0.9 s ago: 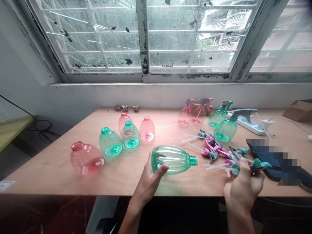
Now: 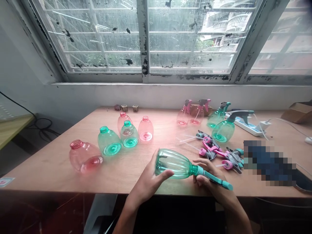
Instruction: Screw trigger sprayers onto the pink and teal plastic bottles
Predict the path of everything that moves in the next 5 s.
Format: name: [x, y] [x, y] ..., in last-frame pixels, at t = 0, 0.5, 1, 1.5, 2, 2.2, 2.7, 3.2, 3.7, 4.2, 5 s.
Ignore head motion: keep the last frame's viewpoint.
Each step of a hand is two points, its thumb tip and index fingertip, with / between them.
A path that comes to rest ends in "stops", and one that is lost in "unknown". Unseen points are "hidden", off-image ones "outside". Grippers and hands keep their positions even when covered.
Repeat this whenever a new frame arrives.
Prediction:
teal and grey trigger sprayer: [212, 177] [220, 174] [215, 174] stops
left hand: [172, 168]/[165, 150] [179, 183]/[161, 145] [179, 179]/[168, 149] [179, 181]/[161, 146] [181, 183]/[162, 147] [179, 179]/[162, 147] [179, 179]/[164, 149] [179, 181]/[161, 146] [179, 177]/[162, 145] [179, 178]/[165, 148] [180, 176]/[169, 147]
right hand: [194, 174]/[193, 167] [200, 170]/[199, 168] [195, 170]/[198, 174] [195, 170]/[196, 169] [196, 170]/[196, 167] [197, 169]/[197, 166] stops

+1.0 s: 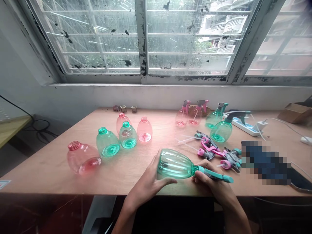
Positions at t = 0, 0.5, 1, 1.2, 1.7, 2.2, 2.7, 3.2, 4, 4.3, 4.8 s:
left hand: [177, 180]/[166, 150] [178, 181]/[159, 147] [179, 183]/[160, 148] [177, 179]/[160, 148] [178, 180]/[163, 150] [178, 182]/[159, 147] [177, 178]/[161, 145] [177, 178]/[164, 149] [179, 176]/[167, 147] stops
right hand: [194, 170]/[196, 174] [193, 171]/[195, 169] [194, 171]/[195, 167] [195, 169]/[196, 167] [195, 169]/[195, 167] stops

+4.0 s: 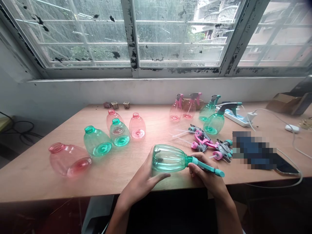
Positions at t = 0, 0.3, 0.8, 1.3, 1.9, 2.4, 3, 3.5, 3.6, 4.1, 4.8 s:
left hand: [171, 172]/[160, 144] [171, 172]/[161, 144] [171, 172]/[161, 144] [171, 172]/[162, 145] [171, 172]/[162, 144] [171, 172]/[163, 147] [171, 172]/[164, 147] [171, 172]/[162, 145] [172, 172]/[163, 147] [171, 172]/[164, 149] [172, 171]/[164, 146]

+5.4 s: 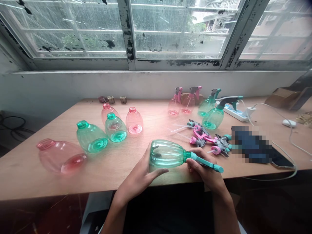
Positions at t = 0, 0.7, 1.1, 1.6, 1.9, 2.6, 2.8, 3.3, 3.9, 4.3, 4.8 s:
left hand: [169, 167]/[161, 141] [169, 168]/[161, 142] [170, 167]/[163, 143] [170, 168]/[163, 143] [170, 168]/[163, 143] [170, 167]/[162, 143] [170, 168]/[163, 143] [170, 168]/[163, 144] [169, 167]/[164, 147] [171, 166]/[162, 141] [171, 166]/[164, 143]

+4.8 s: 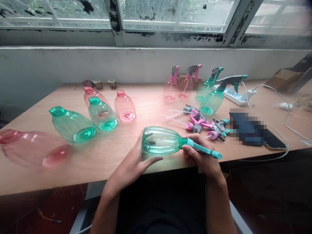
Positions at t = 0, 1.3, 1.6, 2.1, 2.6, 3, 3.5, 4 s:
left hand: [164, 154]/[157, 131] [163, 154]/[153, 127] [164, 154]/[152, 126] [163, 154]/[152, 126] [160, 154]/[147, 127] [162, 155]/[152, 127] [163, 156]/[147, 125] [163, 154]/[154, 128]

